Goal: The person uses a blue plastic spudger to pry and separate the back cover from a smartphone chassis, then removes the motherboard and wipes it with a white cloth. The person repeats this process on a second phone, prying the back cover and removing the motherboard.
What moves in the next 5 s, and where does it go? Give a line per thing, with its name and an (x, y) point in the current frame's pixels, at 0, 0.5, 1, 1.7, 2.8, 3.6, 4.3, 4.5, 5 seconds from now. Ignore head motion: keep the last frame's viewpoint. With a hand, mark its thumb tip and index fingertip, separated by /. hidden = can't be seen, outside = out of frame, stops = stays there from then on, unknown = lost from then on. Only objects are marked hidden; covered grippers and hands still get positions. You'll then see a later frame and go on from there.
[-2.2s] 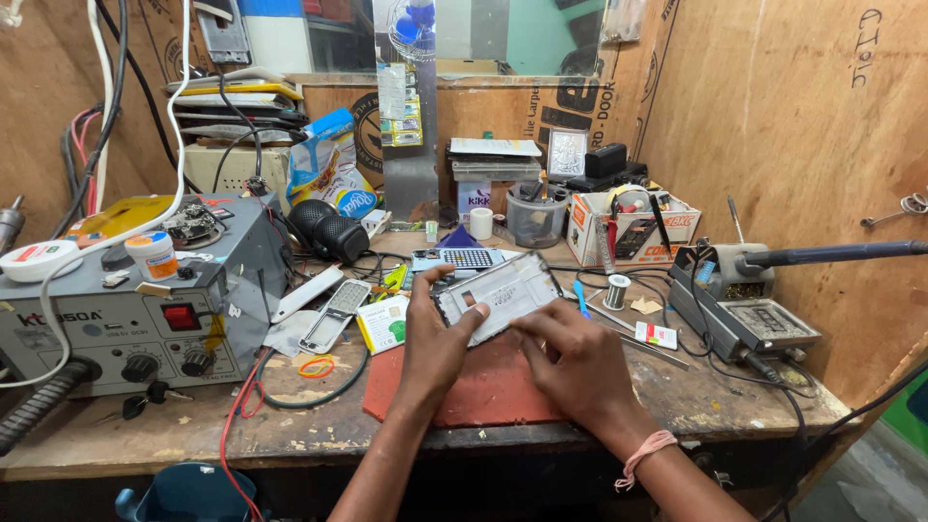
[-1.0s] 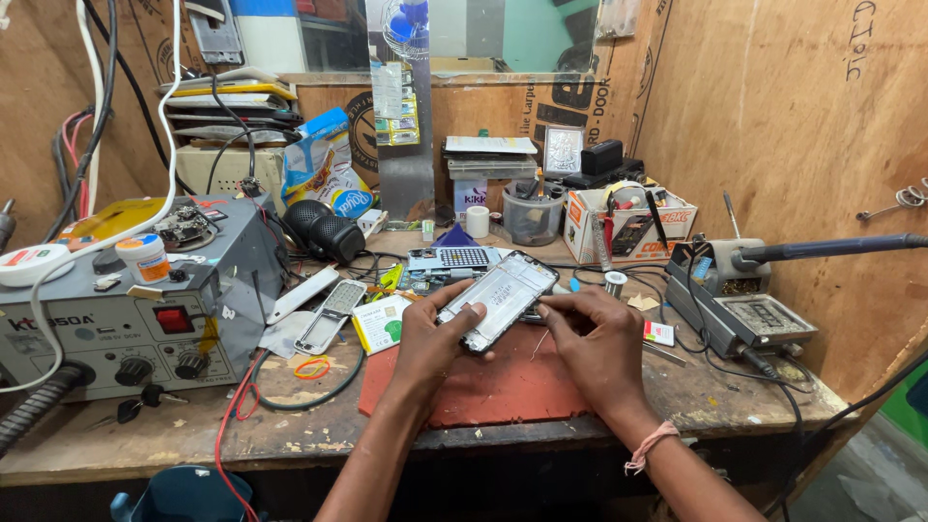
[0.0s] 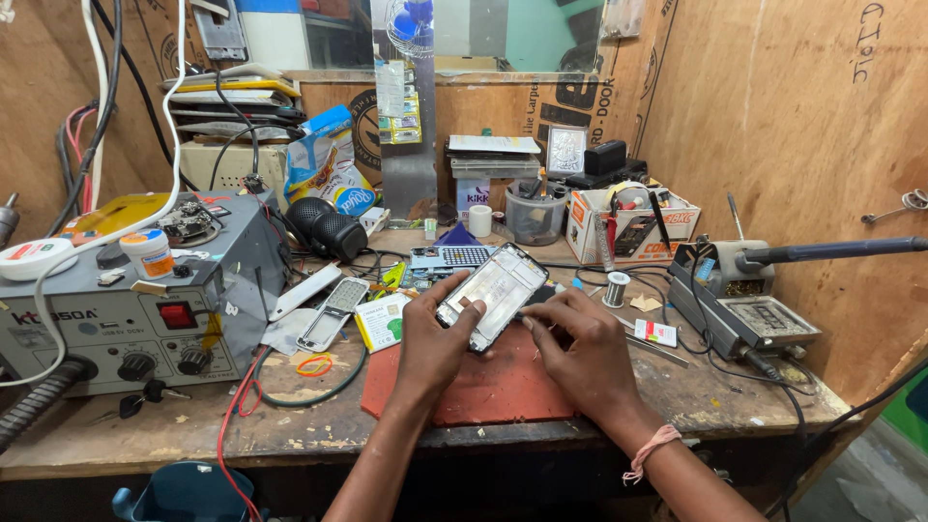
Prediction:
silver smartphone chassis: (493, 296) (492, 295) (487, 300) (494, 296) (483, 301) (493, 316) (501, 320) (515, 311) (516, 307)
left hand: (482, 304)/(474, 272) (481, 302)/(471, 271) (469, 304)/(468, 287) (476, 301)/(473, 281) (489, 309)/(491, 297) (502, 323)/(505, 301) (514, 326)/(512, 303) (501, 322)/(515, 296) (494, 325)/(510, 299)
right hand: (528, 324)/(526, 313) (524, 330)/(521, 319) (529, 322)/(528, 308) (517, 342)/(513, 329) (547, 299)/(554, 293) (530, 316)/(532, 304) (529, 320)/(530, 312) stops

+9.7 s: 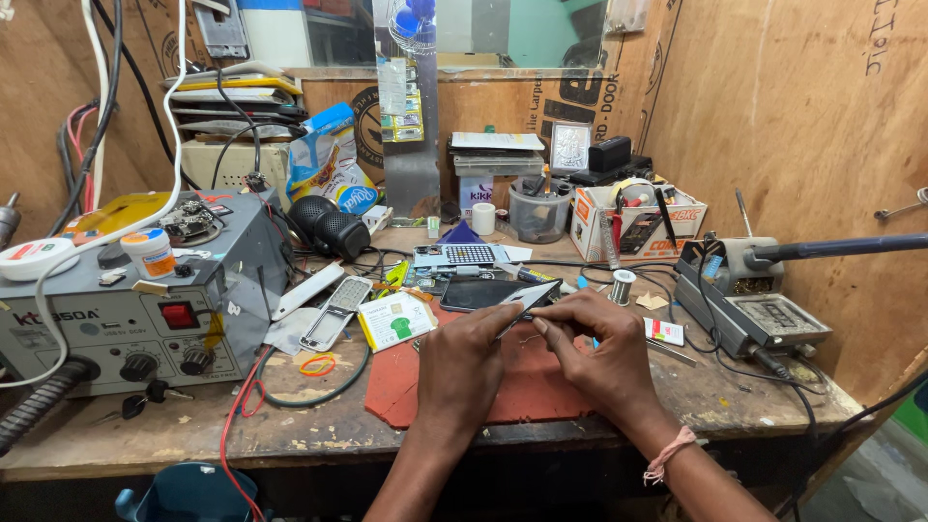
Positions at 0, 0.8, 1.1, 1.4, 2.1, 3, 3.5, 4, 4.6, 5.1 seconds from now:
silver smartphone chassis: (525, 302) (529, 307) (530, 306) (528, 308) (527, 308) (525, 298) (523, 300) (506, 294) (468, 280) (487, 286)
left hand: (497, 327)/(519, 301) (496, 338)/(524, 308) (497, 337)/(527, 308) (496, 340)/(524, 309) (498, 337)/(526, 309) (499, 328)/(519, 300) (502, 331)/(518, 303) (483, 322)/(500, 294) (461, 296)/(457, 273) (474, 304)/(478, 279)
right hand: (541, 325)/(537, 314) (575, 300)/(577, 293) (575, 299)/(577, 291) (577, 297)/(576, 292) (577, 302)/(577, 292) (538, 331)/(534, 312) (532, 330)/(528, 318) (567, 300)/(568, 292) (587, 301)/(577, 288) (595, 331)/(607, 301)

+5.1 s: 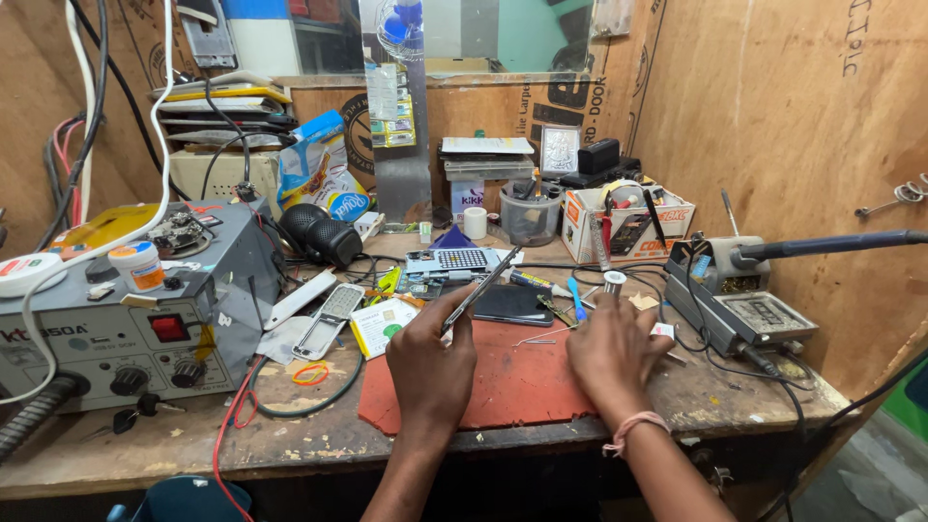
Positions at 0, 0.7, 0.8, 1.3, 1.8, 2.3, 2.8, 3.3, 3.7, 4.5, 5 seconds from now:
silver smartphone chassis: (480, 290) (489, 288) (484, 286) (477, 285) (478, 287) (452, 283) (460, 290) (535, 283) (568, 287) (541, 326) (475, 346)
blue plastic brush-like tool: (577, 299) (483, 316) (491, 308) (498, 300) (485, 326) (583, 262) (582, 281) stops
small phone motherboard: (422, 350) (422, 350) (422, 350) (422, 350) (422, 350) (422, 350) (422, 350) (422, 350) (451, 337) (436, 309) (434, 300)
left hand: (467, 309)/(471, 283) (472, 314)/(479, 284) (468, 312)/(471, 278) (470, 306)/(464, 279) (457, 321)/(464, 277) (448, 293)/(439, 285) (443, 303)/(440, 284) (403, 292)/(407, 284) (455, 351)/(445, 315) (428, 316)/(425, 307) (417, 298)/(409, 284)
right hand: (589, 333)/(600, 302) (512, 332)/(517, 324) (516, 323)/(520, 315) (527, 320)/(530, 319) (516, 339)/(521, 335) (596, 293)/(594, 300) (551, 307)/(560, 286) (567, 285)/(569, 283) (601, 283)/(608, 291) (604, 299)/(587, 283) (519, 346)/(517, 310)

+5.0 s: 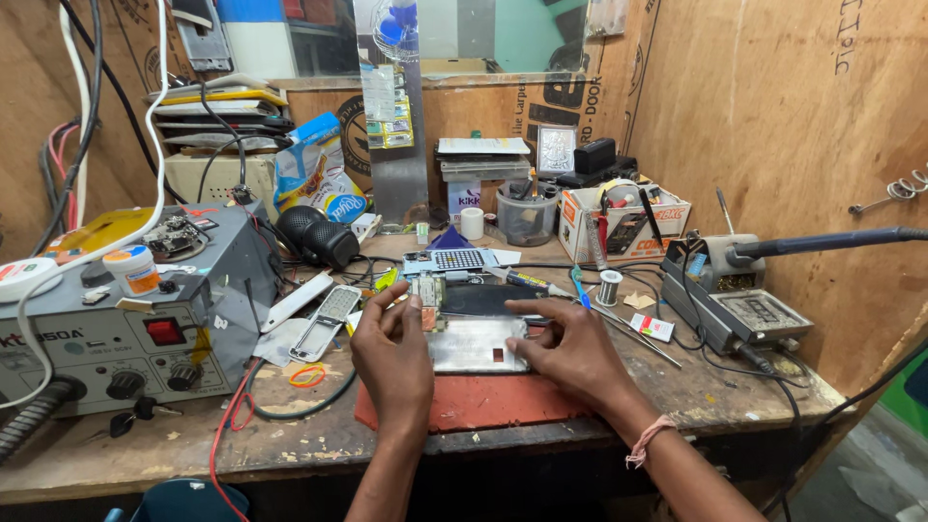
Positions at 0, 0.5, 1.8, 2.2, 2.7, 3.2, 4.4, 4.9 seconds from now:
silver smartphone chassis: (473, 347) (390, 379) stops
small phone motherboard: (428, 302) (509, 326) (513, 314) (511, 311) (523, 304) (564, 282) (516, 309) (516, 309)
left hand: (414, 299)/(407, 286) (504, 344)/(511, 315) (491, 331)/(483, 300) (493, 322)/(485, 303) (449, 308)/(460, 290) (476, 346)/(480, 329) (472, 333)/(433, 297) (452, 332)/(418, 298)
right hand: (517, 346)/(514, 310) (529, 307)/(519, 341) (550, 306)/(533, 315) (537, 313)/(531, 325) (545, 307)/(537, 314) (576, 289)/(566, 291) (529, 314)/(526, 311) (531, 315)/(527, 311)

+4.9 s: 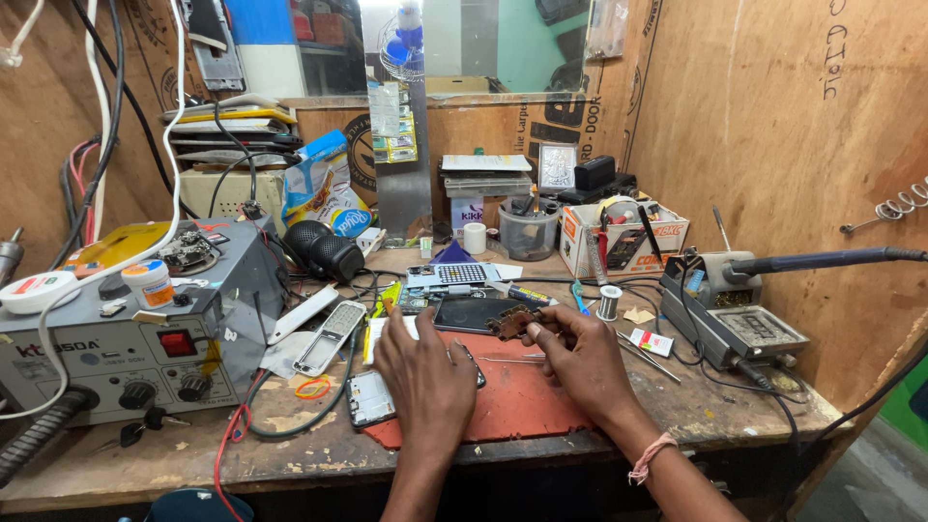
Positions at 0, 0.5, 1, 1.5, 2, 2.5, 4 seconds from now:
white and yellow phone battery with green logo: (384, 339) (424, 350) (389, 359) stops
small white cloth: (284, 355) (284, 355) (240, 311) (363, 241) (464, 302) (461, 304) (494, 319)
left hand: (454, 345)/(422, 311) (401, 312)/(392, 310) (292, 334)/(297, 329) (349, 260)/(334, 262) (490, 319)/(484, 311) (492, 326)/(486, 312) (501, 319)/(496, 316)
right hand: (532, 329)/(529, 325) (534, 326)/(532, 323) (555, 310)/(548, 323) (549, 311)/(541, 323) (534, 318)/(533, 319) (519, 337)/(514, 325) (532, 329)/(521, 318)

